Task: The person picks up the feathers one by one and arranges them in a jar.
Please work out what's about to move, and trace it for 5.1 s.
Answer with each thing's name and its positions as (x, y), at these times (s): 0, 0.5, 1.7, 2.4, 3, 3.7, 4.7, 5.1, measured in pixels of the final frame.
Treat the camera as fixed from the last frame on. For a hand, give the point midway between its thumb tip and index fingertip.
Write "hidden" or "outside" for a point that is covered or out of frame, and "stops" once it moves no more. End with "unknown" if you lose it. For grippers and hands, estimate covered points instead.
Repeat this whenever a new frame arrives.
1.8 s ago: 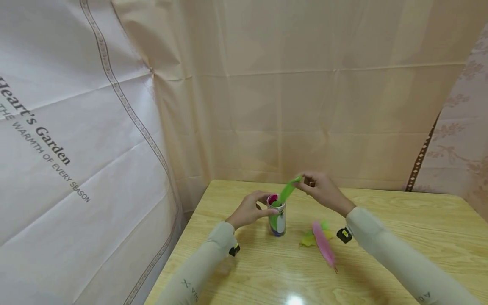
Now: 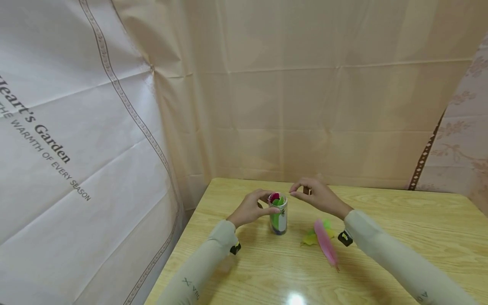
light pink feather: (326, 243) (326, 243) (326, 244) (328, 247) (326, 237) (333, 229) (326, 215) (324, 210)
right hand: (292, 195) (303, 202) (316, 222) (317, 226) (323, 214) (330, 208) (337, 199) (338, 195)

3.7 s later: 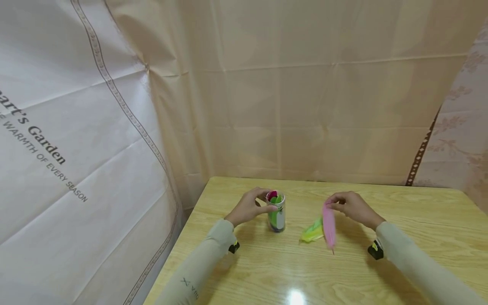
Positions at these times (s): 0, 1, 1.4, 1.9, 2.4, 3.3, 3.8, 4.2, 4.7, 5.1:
light pink feather: (329, 226) (323, 212) (321, 207) (318, 201) (317, 195) (313, 186) (311, 182) (306, 179) (301, 177) (297, 177)
right hand: (327, 205) (334, 196) (335, 192) (334, 188) (332, 184) (331, 176) (329, 172) (324, 168) (319, 167) (313, 168)

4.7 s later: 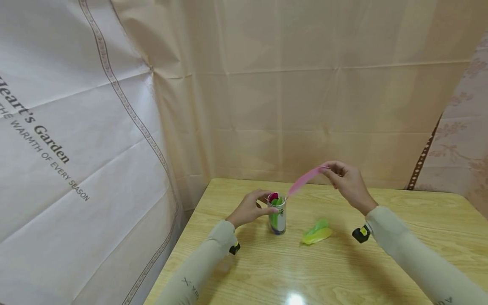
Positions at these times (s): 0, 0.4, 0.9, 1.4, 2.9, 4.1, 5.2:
light pink feather: (303, 180) (300, 180) (295, 185) (288, 191) (281, 208) stops
right hand: (321, 170) (316, 171) (311, 175) (303, 181) (284, 199) (299, 202) (323, 222)

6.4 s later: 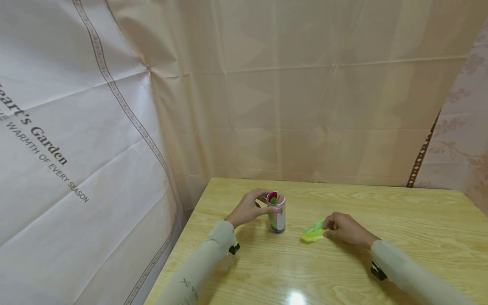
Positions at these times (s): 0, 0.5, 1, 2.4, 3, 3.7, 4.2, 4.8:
yellow feather: (315, 235) (315, 234) (314, 223) (317, 216) (315, 211) (311, 202) (308, 198) (305, 192)
right hand: (324, 232) (325, 228) (328, 220) (328, 211) (327, 205) (324, 196) (322, 192) (318, 186)

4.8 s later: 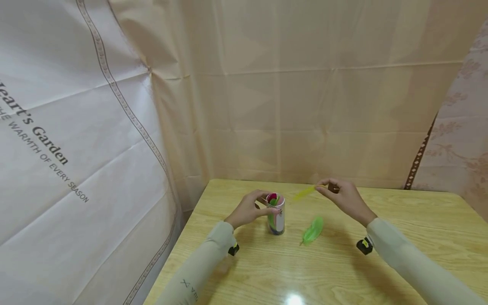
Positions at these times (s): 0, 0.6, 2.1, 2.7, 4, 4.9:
yellow feather: (304, 193) (299, 191) (279, 201) (276, 209) (279, 214) (279, 214)
right hand: (317, 188) (313, 186) (290, 196) (280, 199) (299, 201) (318, 209)

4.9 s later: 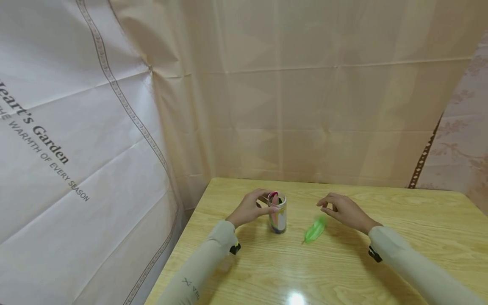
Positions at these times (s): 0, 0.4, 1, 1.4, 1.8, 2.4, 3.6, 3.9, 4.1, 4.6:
light green feather: (316, 230) (316, 230) (316, 230) (315, 231) (316, 232) (314, 229) (317, 218) (315, 212) (316, 212) (314, 207)
right hand: (320, 208) (323, 215) (322, 217) (320, 221) (321, 226) (325, 223) (330, 210) (329, 206) (328, 205) (326, 200)

